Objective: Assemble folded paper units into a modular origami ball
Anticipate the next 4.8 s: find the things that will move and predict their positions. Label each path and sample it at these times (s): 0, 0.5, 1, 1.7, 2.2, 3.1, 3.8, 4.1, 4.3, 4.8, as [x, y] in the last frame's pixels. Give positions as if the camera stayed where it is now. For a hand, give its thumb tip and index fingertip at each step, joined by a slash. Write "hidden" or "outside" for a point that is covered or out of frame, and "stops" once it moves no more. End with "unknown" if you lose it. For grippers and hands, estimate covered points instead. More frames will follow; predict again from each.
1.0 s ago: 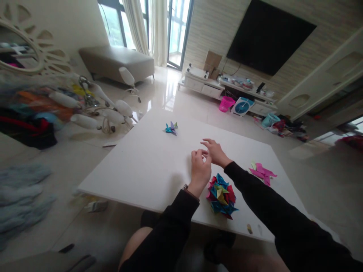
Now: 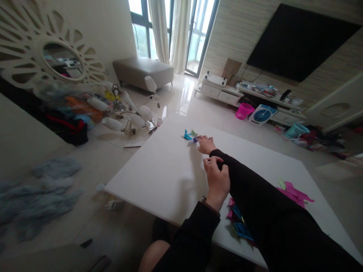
purple paper crane: [194, 141] [194, 149] [212, 161] [259, 191] [269, 194] [263, 191] [262, 192] [263, 193] [263, 192] [275, 192]
left hand: [222, 166]/[223, 163] [225, 167]/[225, 164] [215, 161]/[217, 157] [253, 192]/[259, 190] [266, 194]/[265, 192] [261, 192]/[258, 189] [264, 195]/[258, 191] [267, 197]/[259, 191] [268, 197]/[259, 191] [249, 192]/[250, 187]
right hand: [199, 146]/[195, 140] [199, 146]/[198, 146] [210, 155]/[209, 155] [274, 197]/[269, 193] [281, 198]/[276, 192] [268, 196]/[268, 192] [269, 197]/[269, 193] [268, 197]/[268, 194] [269, 197]/[268, 194] [283, 197]/[280, 195]

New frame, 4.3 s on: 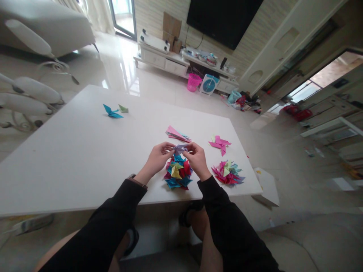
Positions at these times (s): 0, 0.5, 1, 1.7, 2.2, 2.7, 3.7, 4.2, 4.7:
purple paper crane: [180, 149] [196, 146] [216, 159] [215, 161] [213, 163] [213, 165] hidden hidden hidden
left hand: [178, 151]/[176, 149] [169, 152]/[171, 148] [167, 151]/[169, 148] [168, 151]/[170, 150] [167, 153]/[170, 150] [166, 155]/[170, 150] [152, 144]/[156, 141] [136, 137]/[140, 134] [125, 131]/[128, 127]
right hand: [182, 151]/[183, 149] [199, 148]/[198, 147] [219, 158]/[217, 156] [220, 163]/[217, 161] [217, 162]/[215, 160] [217, 162]/[215, 161] [178, 146]/[177, 146] [135, 124]/[137, 122] [126, 117]/[127, 117]

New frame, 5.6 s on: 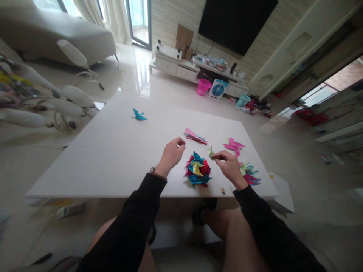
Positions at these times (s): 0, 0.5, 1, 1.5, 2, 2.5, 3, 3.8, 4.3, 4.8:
small green origami piece: [212, 153] [211, 163] [206, 169] [206, 170] hidden hidden hidden [207, 171] stops
blue paper crane: [139, 116] [139, 116] [139, 116] [139, 116] [139, 116] [138, 116] [152, 119] [262, 159] [259, 156] [270, 176]
left hand: [182, 146]/[185, 145] [188, 146]/[190, 146] [190, 147]/[192, 147] [188, 146]/[190, 146] [175, 134]/[177, 132] [160, 129]/[161, 125] [163, 129]/[164, 127] [185, 144]/[187, 142] [183, 141]/[183, 139] [185, 147]/[186, 145]
right hand: [215, 158]/[212, 158] [214, 167]/[211, 162] [210, 173]/[209, 171] [209, 165]/[208, 165] [168, 140]/[165, 137] [142, 122]/[141, 120] [156, 123]/[157, 126] [267, 160]/[264, 164] [262, 158]/[262, 163] [272, 173]/[269, 177]

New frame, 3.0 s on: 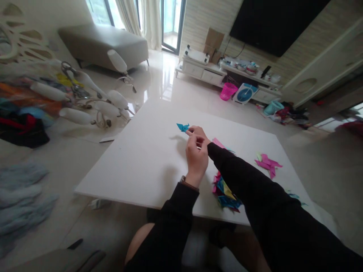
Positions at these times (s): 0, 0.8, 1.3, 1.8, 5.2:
blue paper crane: [183, 128] [317, 191] [309, 186] [324, 214] hidden
left hand: [202, 144]/[204, 142] [224, 163]/[225, 161] [220, 158]/[220, 156] [222, 165]/[223, 163] unknown
right hand: [187, 132]/[187, 135] [325, 195]/[319, 198] [315, 190]/[314, 195] [328, 210]/[322, 215] unknown

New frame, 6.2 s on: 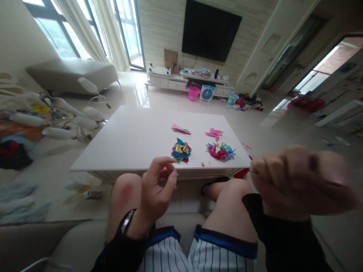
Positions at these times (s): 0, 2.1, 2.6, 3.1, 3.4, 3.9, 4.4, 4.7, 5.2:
pile of blue, red and yellow origami units: [181, 150] [139, 129] [130, 127] [130, 127] [130, 127] [127, 125] [122, 123] stops
left hand: [176, 173]/[175, 163] [164, 133]/[168, 132] [164, 133]/[168, 133] [179, 145]/[182, 145] [176, 140]/[179, 140] [177, 139]/[180, 140] [175, 135]/[178, 136] stops
right hand: [355, 216]/[350, 221] [150, 126]/[149, 126] unknown

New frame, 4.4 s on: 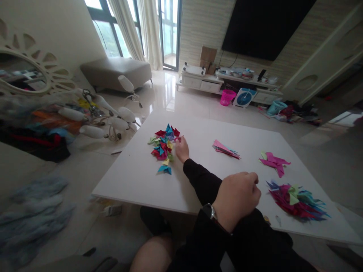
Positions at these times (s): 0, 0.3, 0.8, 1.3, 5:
stack of long pink folded papers: [226, 150] [222, 147] [219, 146] hidden [169, 144]
pile of magenta, green and purple paper cranes: [297, 201] [297, 201] [297, 201] [297, 201] [200, 164]
left hand: [257, 187]/[259, 187] [259, 188]/[261, 188] [256, 189]/[257, 189] [245, 176]/[247, 177] [261, 199]/[263, 198]
right hand: [179, 140]/[178, 138] [219, 146]/[223, 142] [221, 156]/[223, 154] unknown

